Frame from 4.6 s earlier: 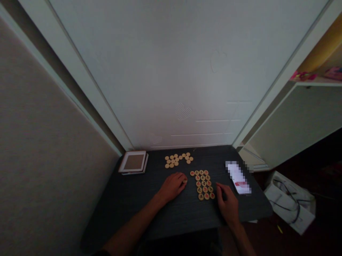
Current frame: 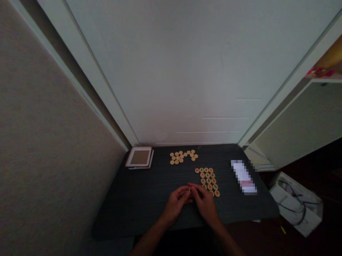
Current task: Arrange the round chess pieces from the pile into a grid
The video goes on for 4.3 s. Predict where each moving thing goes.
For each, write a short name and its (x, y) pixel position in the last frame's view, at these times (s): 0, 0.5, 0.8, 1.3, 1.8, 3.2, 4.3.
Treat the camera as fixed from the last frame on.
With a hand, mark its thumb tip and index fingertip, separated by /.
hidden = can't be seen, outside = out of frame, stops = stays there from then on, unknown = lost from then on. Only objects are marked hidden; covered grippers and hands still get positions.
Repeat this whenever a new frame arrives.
left hand: (191, 192)/(192, 188) (186, 188)/(186, 184) (189, 190)/(186, 187) (187, 185)/(187, 187) (190, 191)/(190, 186) (192, 197)/(192, 191) (191, 195)/(191, 189)

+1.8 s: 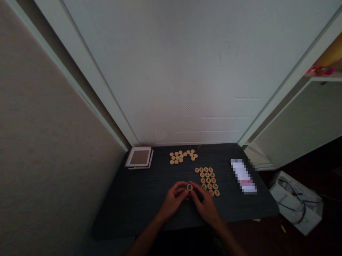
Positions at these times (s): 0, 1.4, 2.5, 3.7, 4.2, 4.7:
right hand: (192, 193)/(190, 183) (191, 192)/(190, 190) (191, 191)/(190, 188) stops

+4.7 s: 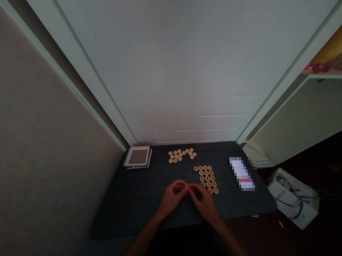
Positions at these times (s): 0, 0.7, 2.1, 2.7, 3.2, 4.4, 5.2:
round wooden chess piece with dark character: (188, 186) (189, 186) (190, 186) (192, 187) (195, 187) (195, 175) (196, 175)
left hand: (189, 189)/(187, 186) (189, 187)/(191, 185) (190, 190)/(191, 184) (193, 192)/(194, 188) (194, 191)/(197, 186) (195, 179)/(197, 175) (196, 178)/(197, 176)
right hand: (190, 191)/(187, 186) (191, 191)/(188, 183) (193, 190)/(190, 182) (193, 188)/(192, 186) (198, 185)/(194, 184) (221, 177)/(219, 175) (221, 177)/(219, 175)

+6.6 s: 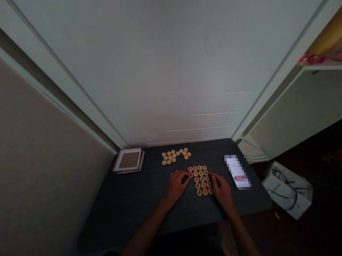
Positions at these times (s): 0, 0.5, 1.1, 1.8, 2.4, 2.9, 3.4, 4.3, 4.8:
round wooden chess piece: (166, 158) (166, 158) (166, 158) (165, 160) (163, 165) (161, 170) (165, 176) (174, 188) hidden
left hand: (190, 179)/(190, 177) (189, 178)/(190, 177) (184, 174)/(185, 171) (168, 168)/(170, 160) (158, 172)/(161, 164) (161, 177)/(164, 170) (172, 186)/(177, 181) (166, 175)/(168, 162) (168, 176)/(169, 163)
right hand: (214, 178)/(210, 174) (214, 178)/(210, 174) (214, 178)/(210, 174) (214, 178)/(211, 174) (214, 177)/(211, 174) (211, 177)/(208, 172) (185, 181)/(181, 175) (179, 198)/(171, 189) (180, 200)/(172, 191)

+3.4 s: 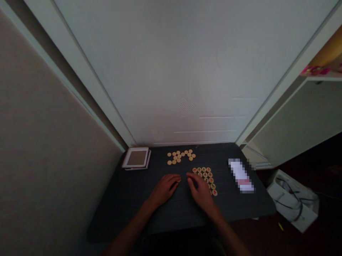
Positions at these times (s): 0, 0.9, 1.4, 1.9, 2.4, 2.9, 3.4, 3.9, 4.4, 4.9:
round wooden chess piece: (171, 175) (179, 187) hidden hidden hidden hidden hidden hidden hidden hidden
left hand: (178, 184)/(182, 180) (172, 174)/(174, 162) (174, 175)/(175, 162) (176, 174)/(177, 162) (175, 173)/(177, 162) (181, 164)/(180, 150) (177, 162)/(176, 148) (168, 163)/(170, 151) (169, 159)/(172, 150) (185, 155)/(187, 151)
right hand: (190, 180)/(187, 174) (183, 197)/(177, 188) (184, 199)/(178, 190) stops

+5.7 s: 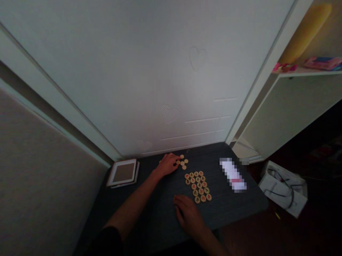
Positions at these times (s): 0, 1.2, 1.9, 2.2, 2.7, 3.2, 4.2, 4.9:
left hand: (177, 164)/(182, 160) (180, 177)/(188, 173) (177, 166)/(185, 160) (181, 167)/(187, 163) (177, 172)/(185, 167) (165, 172)/(170, 167) (173, 209)/(176, 202) (178, 203)/(179, 194)
right hand: (178, 208)/(172, 201) (179, 208)/(172, 201) (178, 209)/(172, 201) (179, 209)/(172, 201) (178, 209)/(172, 202) (179, 208)/(172, 202) (178, 207)/(173, 203) (183, 203)/(177, 195)

